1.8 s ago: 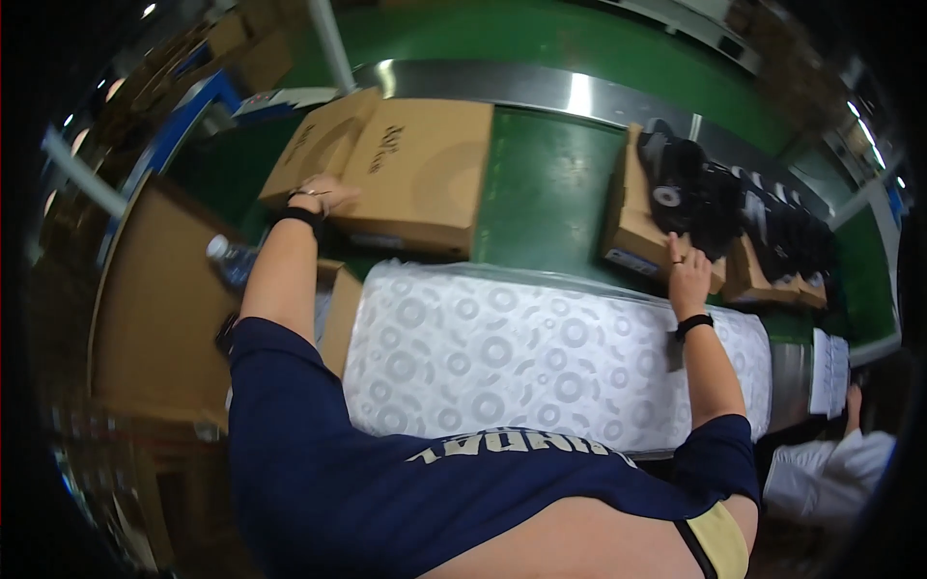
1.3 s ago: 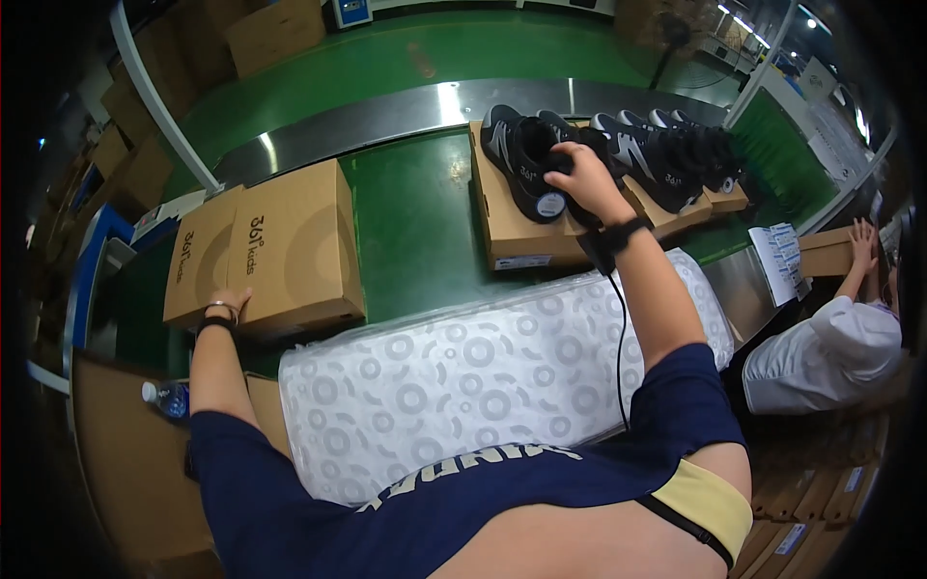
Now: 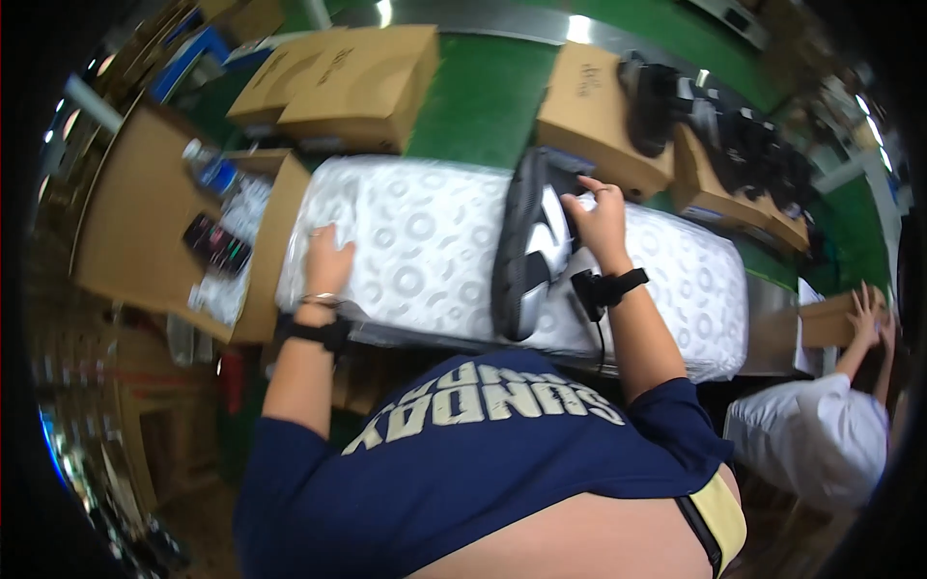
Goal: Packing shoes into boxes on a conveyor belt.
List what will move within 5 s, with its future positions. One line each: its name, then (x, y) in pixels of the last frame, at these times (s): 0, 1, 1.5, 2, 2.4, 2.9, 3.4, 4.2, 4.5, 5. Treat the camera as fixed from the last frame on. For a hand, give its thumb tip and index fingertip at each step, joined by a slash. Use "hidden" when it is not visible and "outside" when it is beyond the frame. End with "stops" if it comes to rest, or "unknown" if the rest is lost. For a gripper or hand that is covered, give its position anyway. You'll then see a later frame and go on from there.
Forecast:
brown 361 kids shoebox: (597, 119) (597, 119) (597, 119) (597, 119) (597, 119) (597, 119) (597, 119) (528, 87) (524, 94) (556, 31)
black and white sneaker: (533, 243) (619, 164) hidden hidden hidden hidden hidden hidden hidden hidden
black and white sneaker: (646, 104) (646, 104) (646, 104) (684, 242) (641, 291) (641, 291) hidden hidden hidden hidden
patterned white wrapping paper sheet: (449, 253) (595, 178) (574, 261) (557, 260) (555, 268) (563, 264) (583, 253) (586, 248) (591, 252) (570, 173)
left hand: (350, 244)/(332, 225) (616, 332)/(661, 309) (567, 286)/(586, 246) (570, 271)/(586, 231) (574, 269)/(591, 232) (603, 260)/(618, 213) (544, 156)/(530, 133) (480, 107)/(474, 124) (569, 269)/(578, 225) (489, 237)/(464, 153)
right hand: (569, 195)/(588, 172) (655, 157)/(664, 129) (643, 136)/(681, 115) (640, 324)/(639, 315) (725, 333)/(727, 326) (744, 300)/(742, 294) (728, 211)/(748, 185) (677, 115)/(668, 114) (675, 151)/(707, 139) (619, 288)/(642, 206)

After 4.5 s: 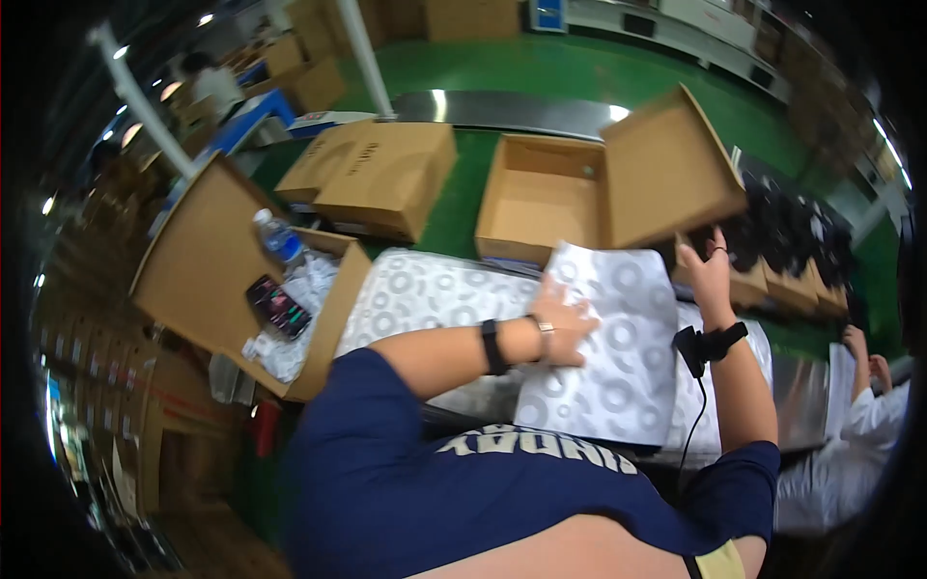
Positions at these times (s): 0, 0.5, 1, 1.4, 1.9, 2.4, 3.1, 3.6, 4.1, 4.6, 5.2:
brown 361 kids shoebox: (550, 200) (567, 150) (540, 199) (513, 194) (513, 194) (513, 194) (513, 194) (539, 175) (505, 188) stops
black and white sneaker: (715, 226) (715, 226) (715, 226) (715, 226) (715, 226) (715, 226) (715, 226) (715, 226) (681, 209) (593, 344) (598, 352)
patterned white wrapping paper sheet: (605, 345) (576, 279) (542, 184) (517, 179) (517, 179) (517, 179) (517, 179) hidden hidden hidden hidden
left hand: (580, 361)/(593, 321) (505, 333)/(491, 260) (482, 209)/(482, 191) (343, 269)/(333, 269) (326, 247)/(315, 256) (308, 272)/(300, 282) (449, 194)/(435, 172) (482, 205)/(466, 181) (570, 267)/(571, 197) (465, 309)/(440, 289) (472, 308)/(463, 272)
right hand: (683, 246)/(715, 228) (616, 377)/(641, 304) (539, 248)/(544, 216) (589, 315)/(587, 305) (614, 317)/(613, 307) (634, 320)/(632, 312) (610, 266)/(619, 250) (597, 248)/(598, 204) (703, 210)/(710, 186) (625, 277)/(629, 270) (606, 279)/(625, 248)

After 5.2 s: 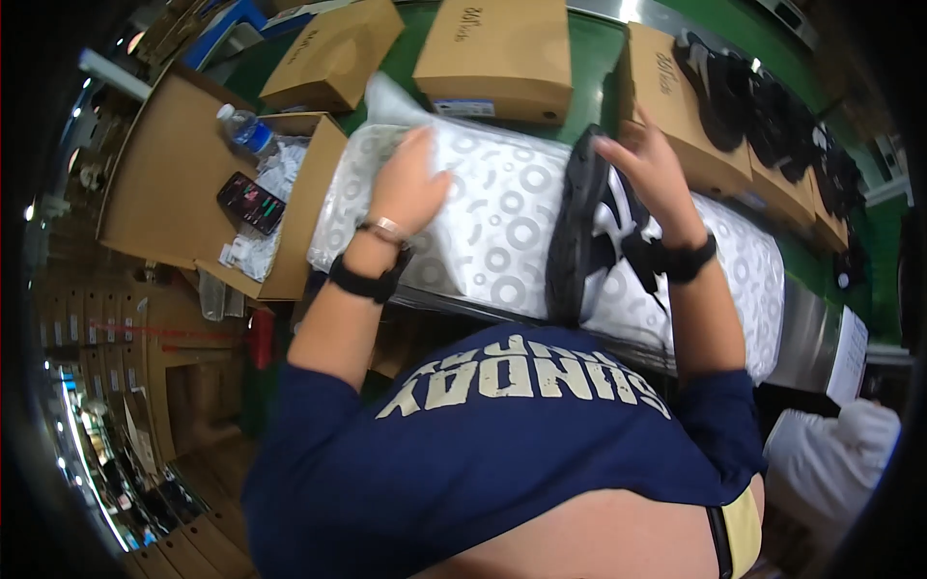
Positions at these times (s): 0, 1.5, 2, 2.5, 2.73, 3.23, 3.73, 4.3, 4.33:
brown 361 kids shoebox: (678, 116) (678, 116) (678, 116) (678, 116) (627, 77) (575, 81) stops
black and white sneaker: (713, 90) (713, 90) (667, 270) hidden hidden hidden hidden hidden hidden
patterned white wrapping paper sheet: (492, 210) (614, 208) (625, 207) (623, 235) (621, 237) (629, 230) (574, 66) (578, 55) (578, 55)
left hand: (445, 172)/(433, 133) (630, 244)/(639, 207) (689, 237)/(676, 182) (582, 148)/(599, 111) (583, 169)/(593, 137) (588, 196)/(572, 132) (515, 77)/(504, 21) (403, 81)/(407, 73) (361, 85)/(363, 81)
right hand: (600, 140)/(622, 111) (745, 328)/(751, 322) (754, 294)/(753, 281) (683, 145)/(694, 94) (659, 119)/(684, 80) (694, 220)/(703, 194) (631, 135)/(636, 99) (602, 96)/(610, 91) (601, 94)/(609, 90)

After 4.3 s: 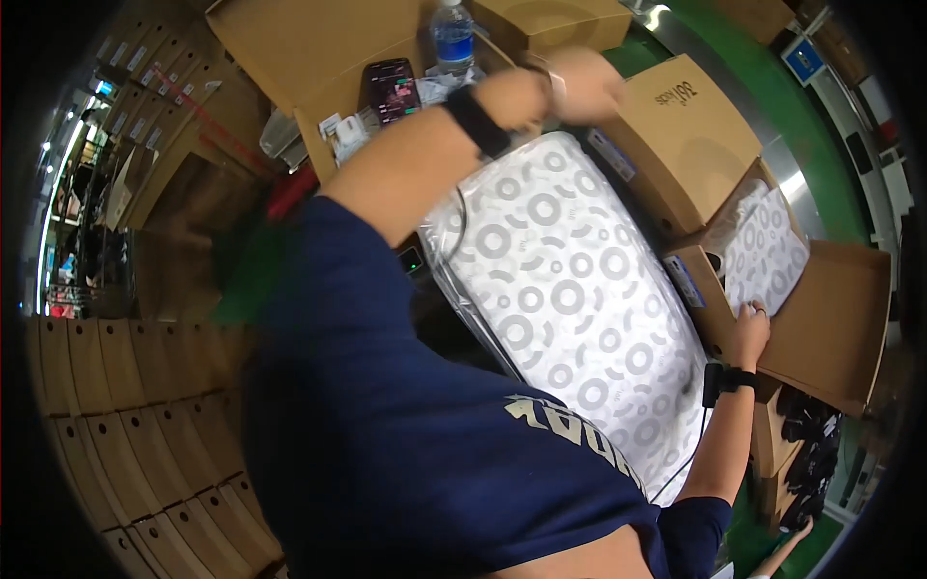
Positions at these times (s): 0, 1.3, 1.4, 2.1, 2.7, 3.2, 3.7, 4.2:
brown 361 kids shoebox: (742, 268) (736, 248) (739, 252) (750, 238) (777, 274) (737, 216) (753, 237) (751, 242)
black and white sneaker: (797, 413) (797, 413) (797, 413) (809, 345) (719, 429) (658, 446) (663, 438) (669, 437)
left hand: (616, 118)/(615, 109) (739, 224)/(732, 181) (738, 224)/(737, 188) (678, 237)/(711, 205) (748, 371)/(726, 391) (725, 148)/(723, 131) (710, 205)/(722, 171) (674, 237)/(683, 207)
right hand: (748, 302)/(753, 300) (735, 341)/(766, 306) (730, 343)/(760, 303) (805, 369)/(819, 367) (786, 411)/(790, 391) (704, 423)/(717, 405) (700, 428)/(715, 411) (723, 417)/(738, 402)

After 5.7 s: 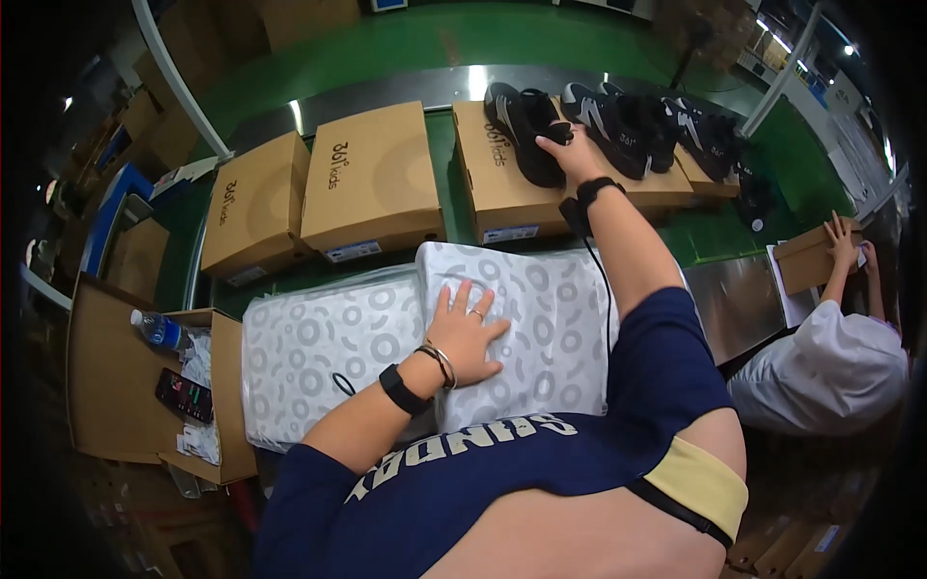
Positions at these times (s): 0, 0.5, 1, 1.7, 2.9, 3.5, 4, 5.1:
brown 361 kids shoebox: (514, 177) (514, 177) (514, 177) (514, 177) (459, 169) (456, 115) (450, 176) (444, 203)
black and white sneaker: (526, 133) (547, 312) (562, 335) (562, 335) hidden hidden hidden hidden
patterned white wrapping paper sheet: (514, 333) (468, 329) (465, 331) (472, 325) (512, 319) (461, 259) (456, 158) (437, 160)
left hand: (497, 363)/(504, 323) (487, 348)/(500, 308) (487, 344)/(498, 307) (494, 342)/(500, 302) (468, 325)/(459, 274) (387, 272)/(374, 208) (403, 190)/(397, 170) (417, 208)/(387, 190)
right hand: (542, 137)/(562, 114) (547, 401)/(547, 393) (669, 332)/(668, 324) (673, 322)/(672, 312) (586, 166)/(574, 166) (526, 282)/(514, 235) (448, 234)/(461, 217) (545, 219)/(542, 186)

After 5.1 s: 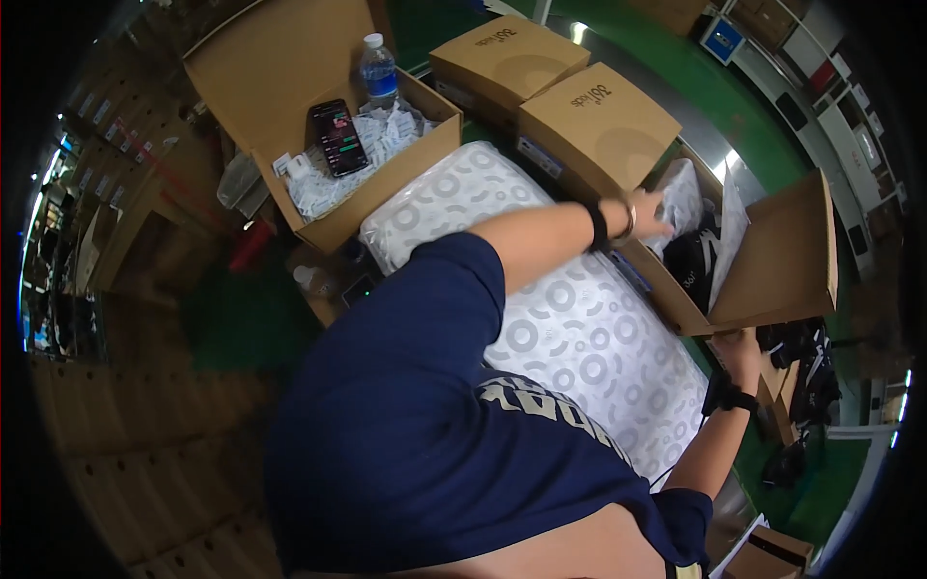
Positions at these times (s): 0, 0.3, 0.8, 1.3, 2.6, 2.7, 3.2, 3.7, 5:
brown 361 kids shoebox: (692, 253) (701, 240) (702, 243) (589, 104) (530, 78) stops
brown 361 kids shoebox: (771, 384) (771, 384) (760, 334) (749, 312) stops
black and white sneaker: (799, 345) (799, 345) (799, 345) (794, 301) (617, 344) (616, 343) (616, 344) (729, 365) hidden
patterned white wrapping paper sheet: (572, 326) (572, 326) (572, 326) (572, 326) (518, 271) (519, 266) (519, 265) (669, 310) (582, 325)
left hand: (671, 231)/(660, 194) (657, 219)/(657, 201) (696, 340)/(715, 323) (570, 166)/(588, 143) (464, 235)/(446, 205) (465, 234)/(449, 204) (463, 234)/(446, 203) (700, 403)/(737, 378) (620, 355)/(650, 336)
right hand: (717, 334)/(736, 313) (687, 323)/(713, 286) (744, 335)/(742, 379) (779, 324)/(815, 311) (667, 315)/(677, 306) (670, 315)/(678, 305) (666, 317)/(675, 305) (737, 347)/(743, 319) (672, 476)/(680, 473)

